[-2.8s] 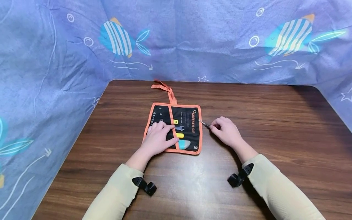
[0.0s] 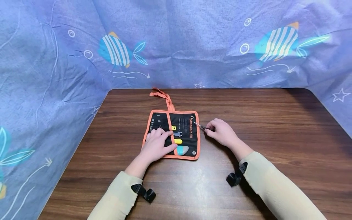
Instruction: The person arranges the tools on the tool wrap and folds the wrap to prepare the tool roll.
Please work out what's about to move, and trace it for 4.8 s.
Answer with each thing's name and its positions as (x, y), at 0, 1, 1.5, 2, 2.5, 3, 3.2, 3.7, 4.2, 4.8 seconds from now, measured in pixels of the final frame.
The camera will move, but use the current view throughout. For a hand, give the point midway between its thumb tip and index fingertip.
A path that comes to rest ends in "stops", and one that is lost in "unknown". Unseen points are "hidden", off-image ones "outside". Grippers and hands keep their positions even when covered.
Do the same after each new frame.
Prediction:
small black screwdriver: (203, 128) (178, 122) (181, 121) (175, 122) (172, 122) hidden hidden hidden hidden hidden
left hand: (175, 140) (175, 140) (176, 140) (176, 141) (176, 142) (176, 142) (176, 142) (176, 142) (175, 142) (166, 155)
right hand: (207, 131) (179, 124) (185, 123) (177, 122) (173, 122) (172, 122) (172, 122) (181, 131) (185, 150) (185, 156)

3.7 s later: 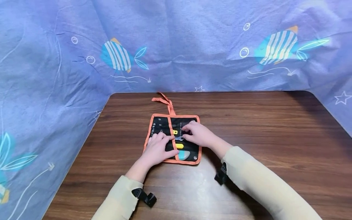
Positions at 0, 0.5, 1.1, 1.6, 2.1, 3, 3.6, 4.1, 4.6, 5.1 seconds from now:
black tool wrap with orange trim: (174, 139) (174, 139) (175, 139) (175, 136) (176, 131) (175, 130) (176, 130) (174, 127) (173, 125) (173, 128)
left hand: (176, 145) (176, 145) (167, 159) (164, 152) (164, 133) (166, 140) (164, 135) (163, 125) stops
right hand: (182, 134) (186, 153) (186, 159) (187, 152) (187, 137) (184, 139) (186, 135) (183, 128) (184, 123) (184, 127)

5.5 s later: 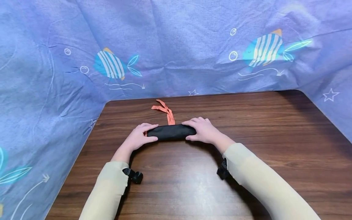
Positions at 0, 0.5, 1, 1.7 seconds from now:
black tool wrap with orange trim: (171, 133) (172, 133) (173, 130) (173, 123)
left hand: (157, 132) (152, 134) (149, 128) (152, 123)
right hand: (184, 131) (193, 131) (194, 128) (194, 121)

